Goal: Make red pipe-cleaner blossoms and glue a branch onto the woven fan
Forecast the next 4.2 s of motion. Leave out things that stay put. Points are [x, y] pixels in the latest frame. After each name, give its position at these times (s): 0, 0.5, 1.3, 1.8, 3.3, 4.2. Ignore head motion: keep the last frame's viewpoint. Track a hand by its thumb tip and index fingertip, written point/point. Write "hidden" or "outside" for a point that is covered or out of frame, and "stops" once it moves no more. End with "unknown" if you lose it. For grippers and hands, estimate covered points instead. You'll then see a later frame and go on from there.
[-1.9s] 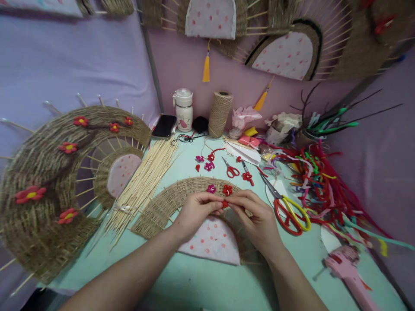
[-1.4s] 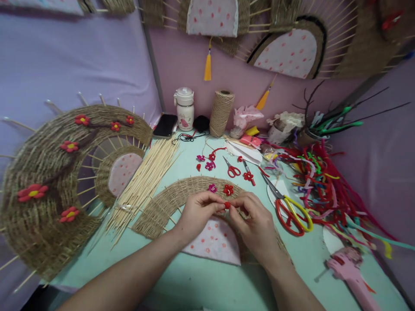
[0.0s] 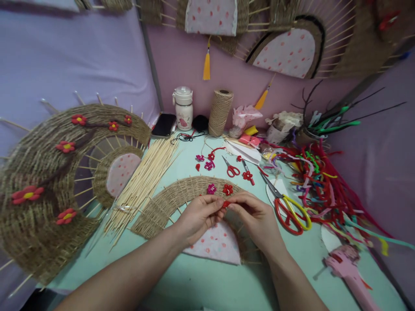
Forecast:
red pipe-cleaner petal piece: [226, 204] [227, 203] [226, 200] [223, 195] [223, 202] [223, 204]
left hand: [227, 200]/[226, 204] [229, 202]/[226, 201] [226, 198]/[225, 198] [224, 198]/[220, 191] [221, 206]/[227, 199] [229, 212]/[224, 203]

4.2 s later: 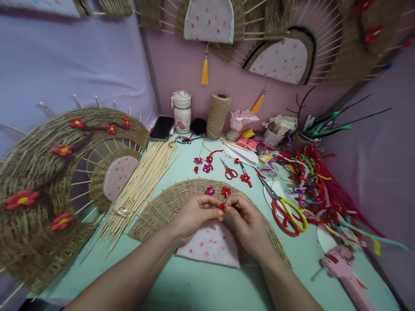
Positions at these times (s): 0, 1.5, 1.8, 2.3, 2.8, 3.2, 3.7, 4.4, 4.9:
left hand: [228, 215]/[223, 206] [225, 205]/[218, 202] [228, 214]/[226, 207] [221, 205]/[225, 202] [221, 205]/[224, 204] [225, 206]/[224, 204] [223, 205]/[223, 203] stops
right hand: [227, 206]/[226, 213] [228, 202]/[220, 198] [227, 207]/[220, 205] [228, 203]/[218, 195] [228, 203]/[225, 203] [228, 203]/[225, 205] [229, 205]/[224, 203] [228, 204]/[225, 206] [229, 205]/[224, 207]

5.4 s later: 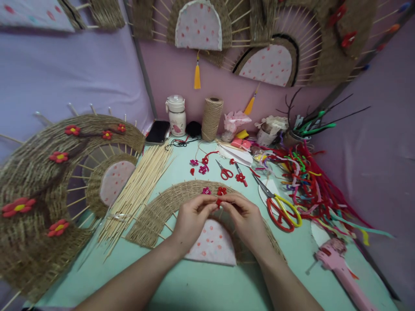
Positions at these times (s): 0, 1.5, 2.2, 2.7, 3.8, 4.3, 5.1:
left hand: [215, 205]/[218, 200] [215, 204]/[217, 200] [213, 200]/[215, 198] [214, 200]/[216, 199] [214, 202]/[215, 200] [219, 206]/[221, 191] [220, 205]/[221, 191]

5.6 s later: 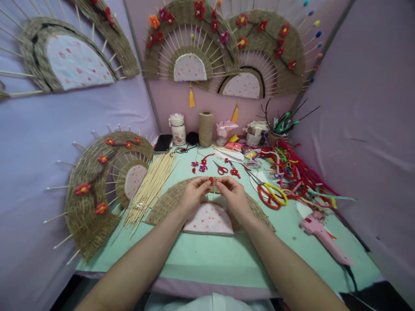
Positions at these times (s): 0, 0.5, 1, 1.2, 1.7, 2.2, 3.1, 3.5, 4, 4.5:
left hand: [213, 181]/[212, 180] [216, 185]/[212, 184] [215, 187]/[215, 189] [215, 187]/[216, 189] [215, 189]/[215, 193] [214, 184]/[215, 185] stops

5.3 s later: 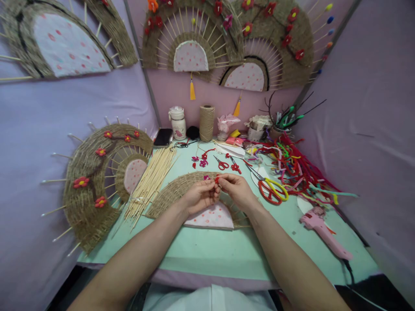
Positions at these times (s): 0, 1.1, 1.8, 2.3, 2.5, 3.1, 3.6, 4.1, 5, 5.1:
red pipe-cleaner petal piece: [217, 181] [215, 183] [216, 181] [215, 181] [215, 181] [215, 182] [215, 182] [216, 177] [197, 189] [197, 189]
left hand: [218, 183]/[218, 186] [214, 181]/[215, 178] [217, 184]/[219, 184] [218, 184]/[218, 184] [217, 185]/[218, 185] [214, 180]/[213, 180] [214, 181]/[213, 181] [217, 180]/[217, 175] [196, 167]/[192, 166] [199, 168]/[195, 168]

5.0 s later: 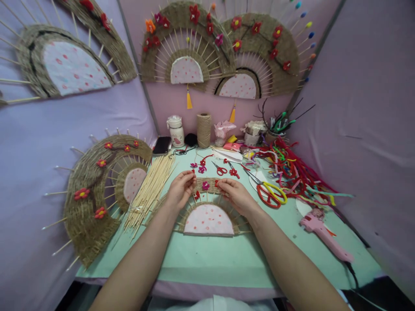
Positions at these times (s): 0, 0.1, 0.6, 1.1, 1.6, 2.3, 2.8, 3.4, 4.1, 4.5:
red pipe-cleaner petal piece: [193, 172] [193, 172] [212, 186] [213, 188] [213, 186] [212, 189] [213, 185] [212, 185] stops
left hand: [195, 174]/[191, 173] [197, 175]/[194, 174] [213, 187]/[211, 185] [215, 189]/[212, 187] [214, 187]/[210, 182] [214, 187]/[211, 187] stops
right hand: [217, 182]/[219, 187] [216, 183]/[217, 188] [214, 185]/[214, 188] [213, 187]/[215, 192] [214, 186]/[215, 192] [215, 188]/[215, 193] [215, 187]/[215, 191] [215, 188]/[213, 191] [213, 186]/[210, 183] [213, 187]/[211, 184]

